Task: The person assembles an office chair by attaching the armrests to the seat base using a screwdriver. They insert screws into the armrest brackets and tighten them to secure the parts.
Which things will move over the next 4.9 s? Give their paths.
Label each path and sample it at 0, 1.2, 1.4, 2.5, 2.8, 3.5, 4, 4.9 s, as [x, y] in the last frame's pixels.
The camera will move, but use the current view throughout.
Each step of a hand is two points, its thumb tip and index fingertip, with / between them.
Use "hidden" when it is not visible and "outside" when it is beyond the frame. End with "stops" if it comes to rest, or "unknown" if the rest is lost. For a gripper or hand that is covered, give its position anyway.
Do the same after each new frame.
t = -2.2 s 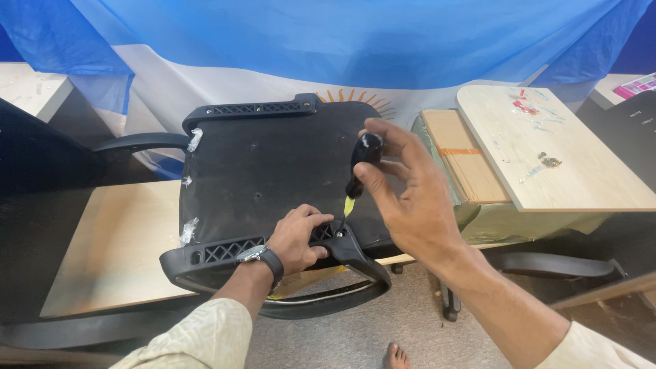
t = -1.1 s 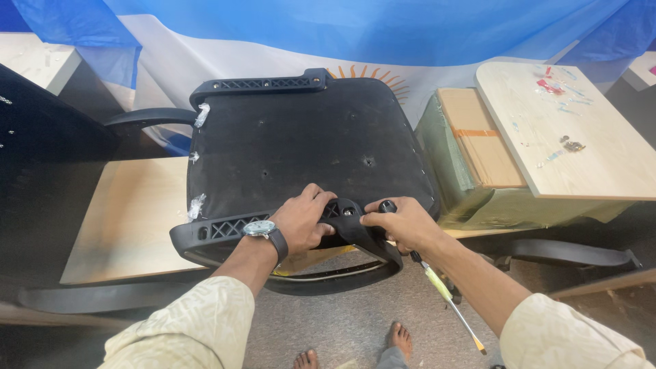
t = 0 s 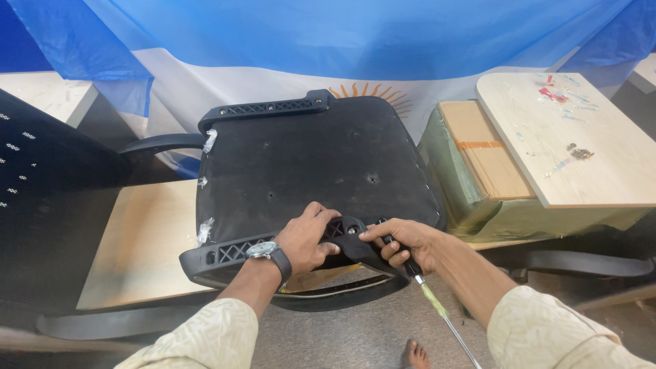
screwdriver with black handle and yellow band: [419, 279] [419, 280] [414, 281] [412, 282] [412, 282] [411, 281] [417, 274] [387, 254]
black plastic loop armrest: [292, 254] [293, 257] [293, 257] [288, 250] [287, 250] [285, 250] [278, 264] [278, 261]
small metal screw: [352, 230] [353, 233] [353, 234] hidden hidden hidden [330, 200] hidden
left hand: [336, 251]/[336, 217] [337, 255]/[354, 232] [336, 258]/[353, 227] [354, 226]/[343, 227] [335, 204]/[327, 224] [338, 209]/[326, 223] [334, 203]/[324, 211] [351, 209]/[334, 212]
right hand: [363, 233]/[373, 238] [362, 237]/[374, 238] [361, 237]/[374, 237] [359, 231]/[366, 237] [356, 230]/[368, 240] [355, 229]/[362, 238] [353, 237]/[362, 232] [351, 197]/[349, 201]

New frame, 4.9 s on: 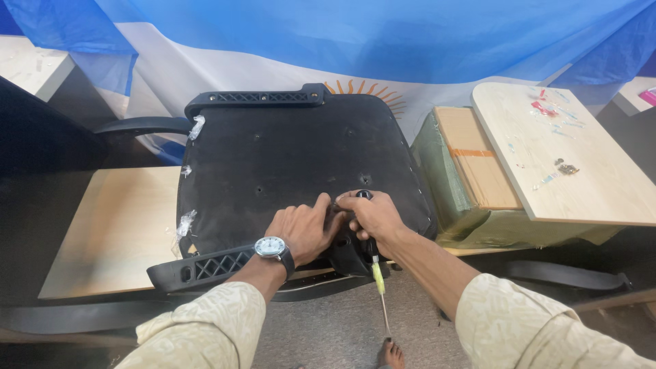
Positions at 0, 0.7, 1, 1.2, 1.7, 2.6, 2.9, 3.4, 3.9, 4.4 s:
screwdriver with black handle and yellow band: [375, 260] [370, 284] [370, 279] [372, 278] [374, 279] [385, 274] [404, 262] [465, 234] [518, 237] [553, 236]
black plastic loop armrest: [261, 263] [264, 261] [268, 259] [270, 259] [273, 256] [261, 258] [261, 258] [261, 258] [261, 258] hidden
small metal screw: hidden hidden hidden hidden hidden hidden hidden [432, 171] [484, 175] [519, 173]
left hand: [340, 212]/[322, 214] [341, 214]/[326, 217] [345, 244]/[334, 223] [342, 266]/[324, 220] [328, 265]/[325, 223] [338, 213]/[342, 192] [370, 197]/[381, 184] [431, 166]/[433, 167] [485, 174]/[482, 171] [522, 174]/[520, 172]
right hand: [342, 200]/[338, 204] [354, 212]/[352, 215] [353, 211]/[350, 213] [354, 212]/[352, 213] [347, 216]/[345, 217] [356, 209]/[353, 213] [382, 197]/[374, 200] [439, 173]/[430, 178] [494, 181]/[480, 182] [530, 182]/[517, 183]

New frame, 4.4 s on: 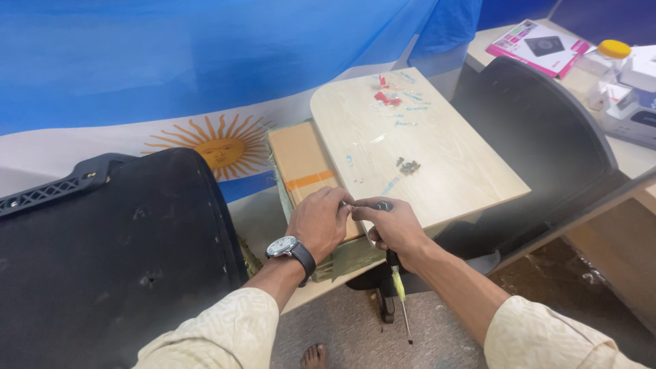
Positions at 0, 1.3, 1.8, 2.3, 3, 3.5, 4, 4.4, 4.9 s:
screwdriver with black handle and yellow band: [395, 270] [432, 150] [454, 182] [467, 184] [467, 183] [420, 188] [340, 218] [319, 222] [273, 266]
left hand: [346, 208]/[347, 203] [409, 182]/[402, 157] [417, 176]/[411, 160] [418, 179]/[408, 153] [406, 183]/[395, 170] [362, 179]/[359, 167] [264, 192]/[264, 188] [238, 210]/[238, 199] [178, 292]/[163, 267]
right hand: [358, 214]/[354, 212] [422, 156]/[422, 155] [422, 161]/[416, 164] [420, 160]/[416, 164] [419, 152]/[420, 157] [367, 157]/[367, 165] [275, 183]/[280, 191] [248, 204]/[251, 202] [200, 281]/[198, 258]

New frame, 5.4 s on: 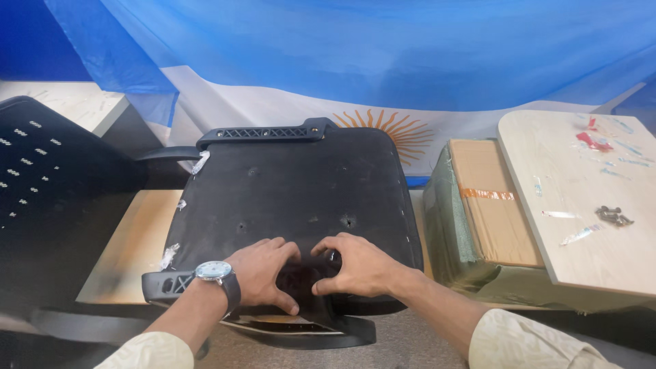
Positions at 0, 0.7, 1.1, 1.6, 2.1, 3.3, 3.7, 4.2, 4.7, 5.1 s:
screwdriver with black handle and yellow band: [334, 257] [407, 310] [394, 297] [401, 300] [381, 293] [418, 323] outside outside outside outside
black plastic loop armrest: [256, 289] [226, 295] [219, 298] [220, 302] [219, 312] [314, 352] outside outside outside outside
left hand: [295, 313]/[293, 261] [277, 319]/[279, 270] [281, 316]/[278, 271] [275, 316]/[281, 274] [275, 316]/[275, 275] [336, 333]/[303, 272] [291, 362]/[261, 243] outside outside outside
right hand: [317, 293]/[318, 254] [297, 308]/[312, 269] [300, 307]/[313, 271] [299, 310]/[313, 273] [296, 317]/[313, 280] outside/[395, 334] outside/[431, 336] outside outside outside

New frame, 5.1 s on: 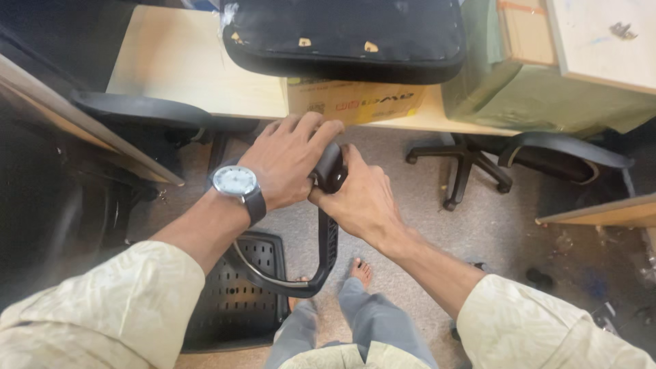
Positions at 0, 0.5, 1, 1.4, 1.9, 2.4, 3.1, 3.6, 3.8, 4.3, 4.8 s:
screwdriver with black handle and yellow band: [391, 197] [382, 247] [376, 282] [342, 279] [296, 289] [288, 298] [312, 142] [406, 77] [421, 70] hidden hidden
black plastic loop armrest: [327, 223] [309, 253] [321, 269] [290, 304] [252, 318] [225, 312] [225, 312] hidden hidden hidden hidden
black chair seat base: [343, 29] [343, 29] [343, 29] [343, 29] [343, 29] [343, 29] [343, 29] [343, 29] [343, 29] [325, 36] [319, 45]
left hand: [304, 177]/[333, 128] [295, 212]/[321, 175] [315, 228]/[343, 192] [281, 245]/[286, 208] [244, 255]/[250, 230] [261, 277]/[256, 251] [290, 64]/[292, 8] outside outside outside outside
right hand: [312, 193]/[336, 164] [297, 226]/[322, 202] [315, 238]/[336, 219] [283, 259]/[297, 246] [247, 267]/[255, 261] [246, 265]/[251, 256] [287, 50]/[292, 40] outside outside outside outside

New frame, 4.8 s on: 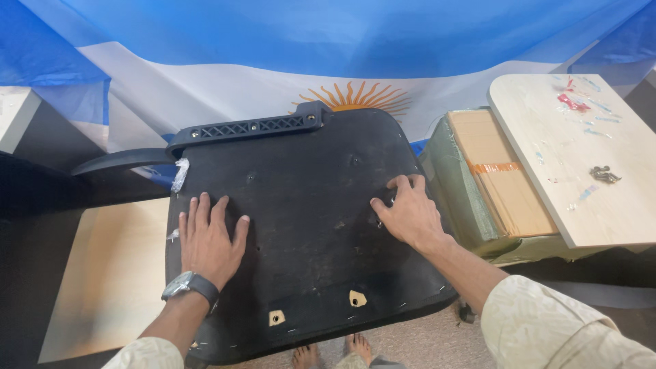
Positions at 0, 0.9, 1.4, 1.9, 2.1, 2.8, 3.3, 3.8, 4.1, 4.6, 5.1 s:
screwdriver with black handle and yellow band: hidden [464, 252] [613, 252] [642, 246] [637, 250] [624, 256] [502, 347] [471, 332] [469, 344] outside outside
black chair seat base: [304, 225] [265, 220] [265, 220] [265, 220] [265, 220] [265, 220] [265, 220] [281, 230] [281, 227] [301, 219] [303, 222]
left hand: [247, 218]/[223, 195] [423, 213]/[425, 201] [572, 196]/[571, 191] [579, 180]/[579, 174] [576, 178]/[575, 177] [564, 195]/[565, 171] [301, 247]/[292, 231] [170, 274]/[176, 287] [150, 275]/[170, 283] [216, 221]/[151, 197] [226, 232]/[151, 224]
right hand: [374, 203]/[394, 184] [440, 194]/[437, 189] [571, 189]/[576, 192] [599, 182]/[590, 176] [590, 185]/[582, 182] [578, 187]/[562, 193] [462, 280]/[455, 282] [453, 265]/[437, 265] [455, 259]/[449, 281] [417, 299]/[415, 309] [371, 314]/[374, 338]

